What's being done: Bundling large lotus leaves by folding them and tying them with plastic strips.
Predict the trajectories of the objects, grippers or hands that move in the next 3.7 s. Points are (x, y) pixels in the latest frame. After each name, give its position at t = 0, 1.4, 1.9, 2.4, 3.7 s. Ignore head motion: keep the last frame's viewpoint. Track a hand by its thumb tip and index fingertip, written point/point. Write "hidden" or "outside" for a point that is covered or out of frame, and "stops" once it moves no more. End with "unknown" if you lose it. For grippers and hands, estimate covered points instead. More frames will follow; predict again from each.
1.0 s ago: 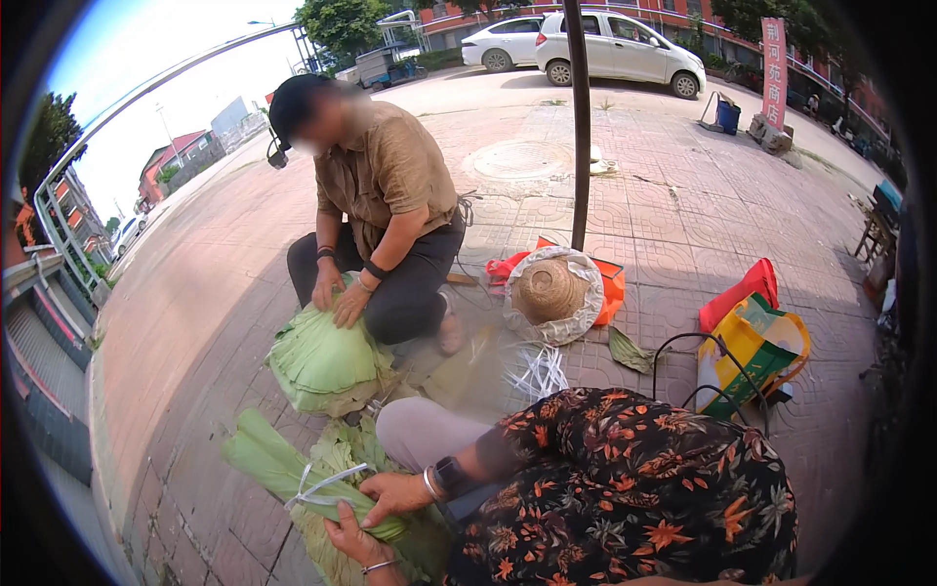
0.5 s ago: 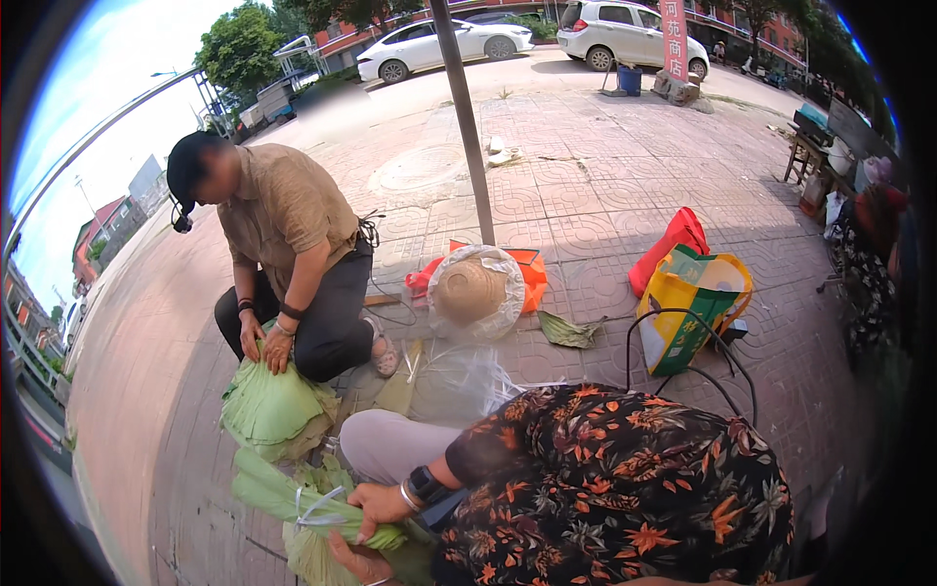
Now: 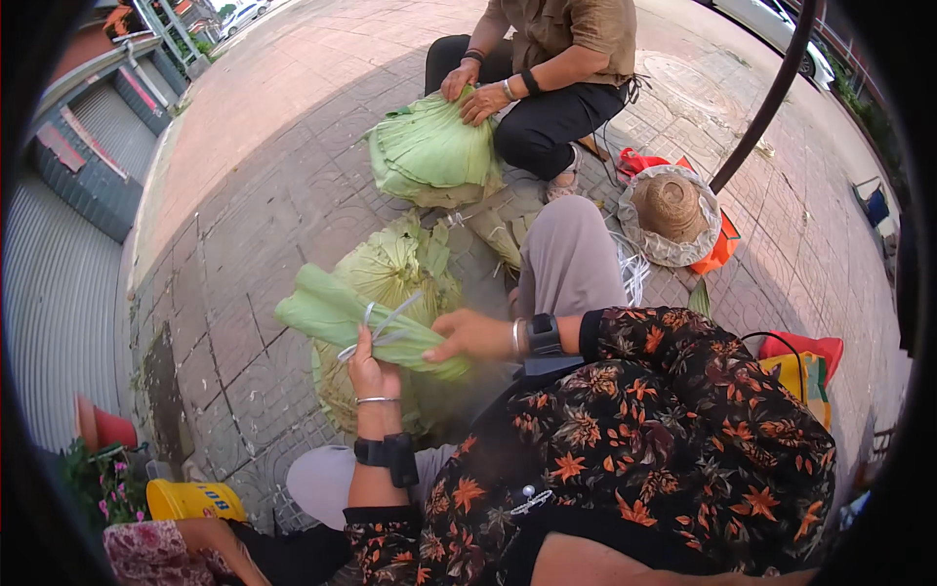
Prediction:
folded lotus leaf bundle tied with white strip: (373, 325) (392, 295) (370, 372) (417, 241) (515, 222)
left hand: (357, 326)/(365, 313) (350, 290)/(362, 281) (324, 376)/(322, 361) (346, 363)/(333, 353) (371, 363)/(374, 357)
right hand: (427, 359)/(428, 349) (446, 320)/(456, 313) (439, 372)/(440, 355) (470, 263)/(475, 268) (439, 269)/(443, 245)

